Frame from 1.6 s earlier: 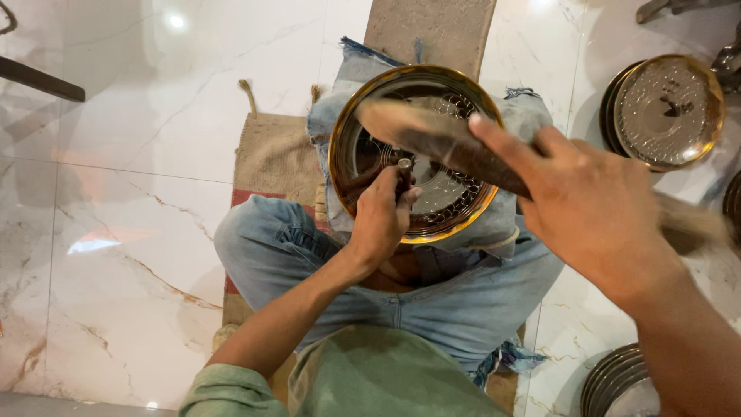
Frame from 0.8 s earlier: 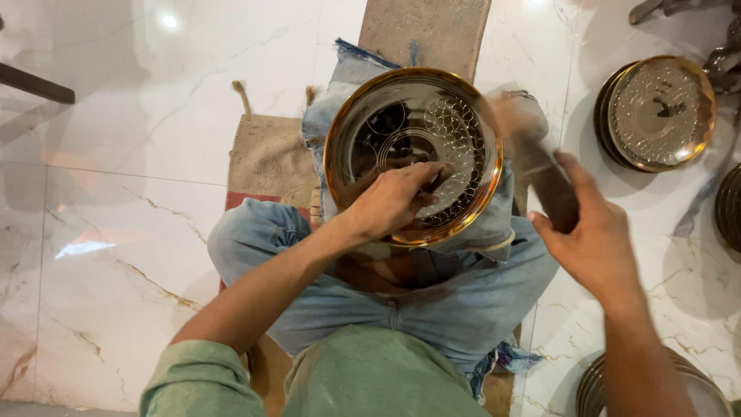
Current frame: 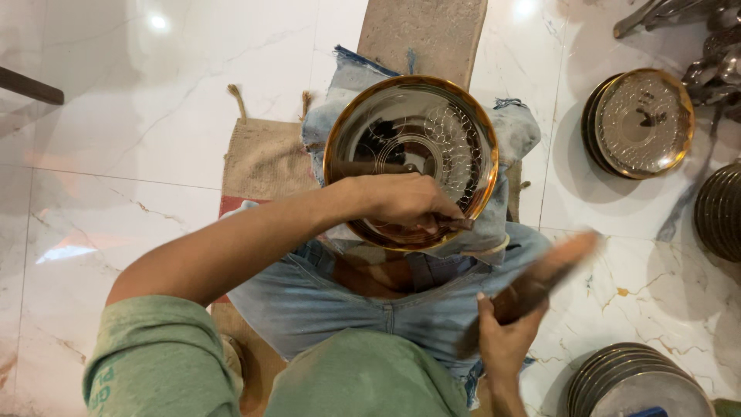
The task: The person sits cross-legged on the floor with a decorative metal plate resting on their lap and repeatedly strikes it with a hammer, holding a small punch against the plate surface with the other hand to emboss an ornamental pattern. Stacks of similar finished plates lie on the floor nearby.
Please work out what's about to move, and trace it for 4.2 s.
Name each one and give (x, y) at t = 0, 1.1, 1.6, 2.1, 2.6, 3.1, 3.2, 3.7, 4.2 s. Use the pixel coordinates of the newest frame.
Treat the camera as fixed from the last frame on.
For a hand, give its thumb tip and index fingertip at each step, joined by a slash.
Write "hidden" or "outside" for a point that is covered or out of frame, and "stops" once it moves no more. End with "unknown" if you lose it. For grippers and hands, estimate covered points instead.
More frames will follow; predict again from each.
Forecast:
wooden mallet stick: (527, 292) (595, 250) (569, 196) (543, 285) (517, 267) (545, 206) (519, 154) (581, 196) (544, 279)
small metal punch: (449, 222) (409, 187) (431, 189) (457, 226) (445, 217) (408, 190) (402, 189) (437, 197) (456, 227)
left hand: (433, 234)/(466, 222) (427, 204)/(419, 175) (431, 207)/(442, 175) (438, 237)/(470, 221) (428, 230)/(459, 211) (410, 207)/(414, 181) (408, 206)/(403, 180) (433, 217)/(448, 184) (437, 241)/(470, 222)
right hand: (481, 294)/(528, 275) (518, 227)/(568, 210) (543, 221)/(590, 172) (490, 294)/(534, 269) (485, 286)/(524, 256) (522, 212)/(514, 158) (529, 200)/(515, 140) (531, 220)/(598, 171) (498, 294)/(542, 264)

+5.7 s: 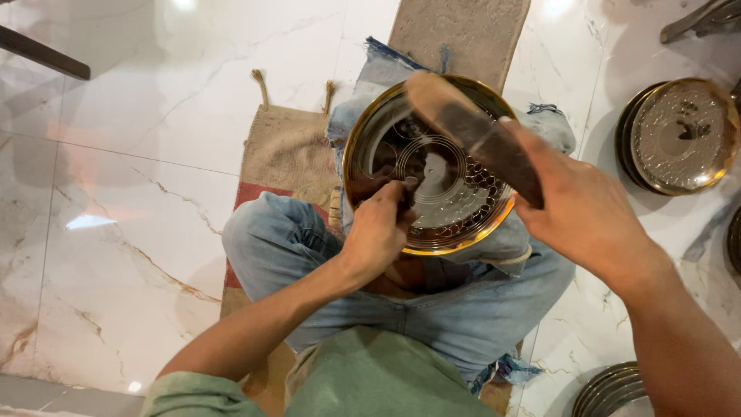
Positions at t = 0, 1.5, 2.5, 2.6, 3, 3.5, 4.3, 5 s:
wooden mallet stick: (509, 160) (543, 194) (559, 235) (604, 216) (535, 182) (514, 172) (513, 285) (556, 234)
small metal punch: (408, 195) (419, 185) (429, 184) (430, 184) (406, 188) (406, 191) (457, 235) (442, 200)
left hand: (413, 211)/(407, 192) (425, 204)/(424, 171) (433, 206)/(439, 169) (430, 205)/(439, 168) (415, 205)/(406, 185) (417, 205)/(405, 191) (437, 248)/(465, 234) (431, 220)/(458, 189)
right hand: (526, 206)/(495, 138) (526, 202)/(537, 142) (528, 260)/(585, 227) (548, 230)/(608, 202) (524, 199)/(506, 132) (532, 204)/(483, 140) (497, 300)/(540, 274) (513, 260)/(558, 220)

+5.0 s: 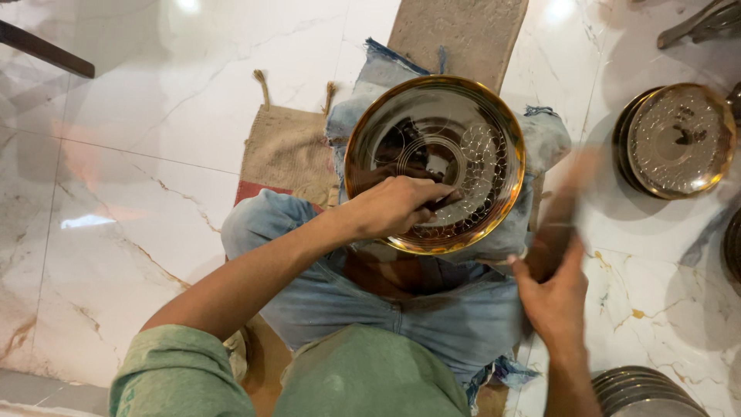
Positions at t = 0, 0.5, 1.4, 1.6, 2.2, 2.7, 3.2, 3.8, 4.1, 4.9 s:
wooden mallet stick: (553, 237) (519, 162) (531, 249) (544, 251) (589, 207) (527, 223) (552, 191) (517, 121) (560, 196) (523, 310)
small metal punch: (440, 202) (412, 191) (440, 214) (429, 202) (426, 192) (438, 203) (389, 206) (397, 195) (405, 201) (454, 239)
left hand: (429, 221)/(456, 191) (414, 208)/(417, 181) (426, 234)/(445, 211) (421, 225)/(442, 192) (429, 214)/(433, 183) (425, 220)/(451, 195) (403, 212)/(386, 196) (413, 209)/(401, 194) (414, 212)/(407, 192) (436, 252)/(463, 239)
right hand: (511, 262)/(555, 223) (514, 201)/(519, 134) (516, 272)/(537, 227) (511, 265)/(559, 230) (543, 227)/(611, 206) (517, 238)/(547, 187) (513, 191)/(461, 132) (502, 168)/(518, 85) (526, 205)/(492, 137) (492, 314)/(538, 298)

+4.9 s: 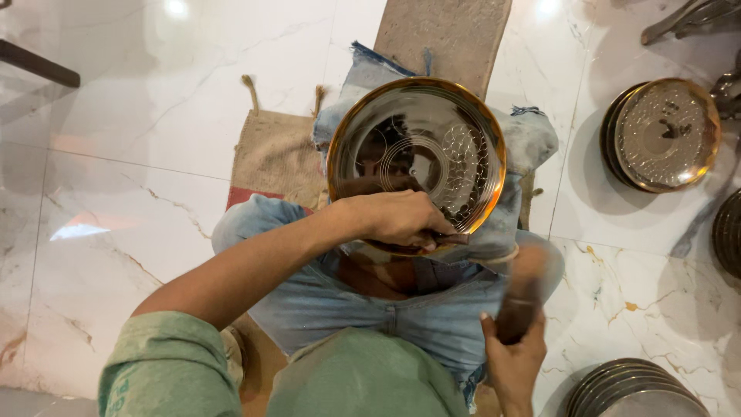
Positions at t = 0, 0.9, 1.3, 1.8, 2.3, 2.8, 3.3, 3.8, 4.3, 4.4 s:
wooden mallet stick: (518, 307) (529, 210) (507, 142) (519, 169) (500, 165) (501, 217) (578, 189) (503, 177) (500, 179) (506, 177)
small metal punch: (447, 239) (398, 199) (393, 198) (406, 196) (401, 198) (322, 175) (355, 210) (355, 199) (360, 207) (362, 204)
left hand: (429, 252)/(456, 238) (402, 215)/(400, 192) (406, 215)/(394, 192) (412, 215)/(412, 191) (411, 216)/(402, 194) (349, 182)/(329, 163) (377, 215)/(363, 202) (372, 205)/(360, 193) (379, 214)/(367, 202) (381, 212)/(368, 202)
right hand: (488, 312)/(533, 294) (522, 229)/(491, 168) (490, 182)/(513, 103) (514, 202)/(534, 132) (507, 207)/(507, 134) (462, 238)/(516, 202) (516, 208)/(580, 180) (467, 188)/(418, 127) (495, 180)/(437, 133) (493, 172)/(435, 128)

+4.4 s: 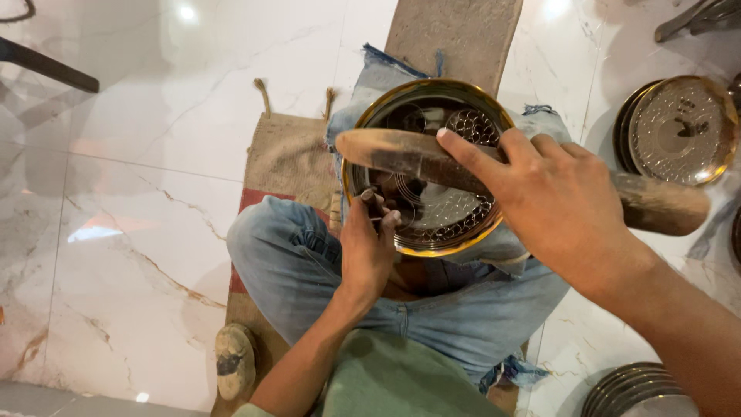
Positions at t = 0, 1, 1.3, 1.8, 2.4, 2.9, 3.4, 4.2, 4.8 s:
wooden mallet stick: (519, 177) (531, 224) (521, 226) (585, 194) (525, 172) (543, 268) (531, 347) (514, 321) (532, 259)
small metal punch: (373, 205) (430, 205) (368, 176) (411, 202) (421, 196) (458, 220) (468, 266) (474, 248) (415, 197)
left hand: (392, 213)/(378, 203) (426, 219)/(440, 194) (393, 183)/(381, 168) (430, 214)/(416, 194) (433, 212)/(424, 185) (452, 236)/(472, 211) (443, 268)/(467, 267) (448, 258)/(464, 251) (430, 212)/(420, 184)
right hand: (506, 172)/(447, 129) (529, 256)/(535, 197) (485, 249)/(526, 212) (530, 217)/(595, 185) (530, 203)/(524, 131) (535, 282)/(576, 243) (492, 329)/(530, 321) (490, 326)/(543, 310) (504, 279)/(552, 228)

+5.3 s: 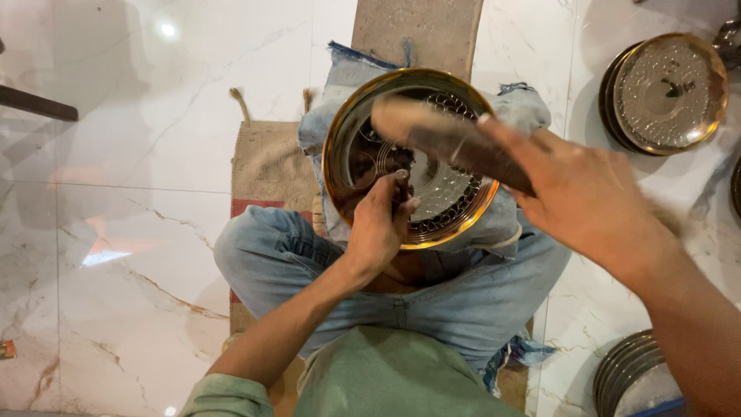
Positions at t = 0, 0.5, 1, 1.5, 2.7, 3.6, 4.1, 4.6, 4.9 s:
wooden mallet stick: (509, 164) (538, 236) (521, 295) (531, 287) (532, 173) (514, 288) (533, 258) (558, 207) (536, 151)
small metal punch: (399, 188) (435, 198) (457, 217) (455, 221) (402, 180) (459, 204) (458, 207) (396, 164) (386, 177)
left hand: (415, 201)/(402, 178) (436, 219)/(452, 195) (437, 233)/(469, 214) (436, 234)/(470, 218) (414, 195)/(407, 170) (437, 222)/(469, 201) (437, 221)/(467, 198) (415, 180)/(409, 163) (407, 185)/(392, 170)
right hand: (527, 199)/(493, 128) (537, 266)/(560, 210) (487, 309)/(544, 281) (492, 297)/(555, 262) (508, 187)/(497, 112) (482, 297)/(537, 268) (501, 275)/(557, 237) (522, 232)/(571, 185) (503, 199)/(545, 143)

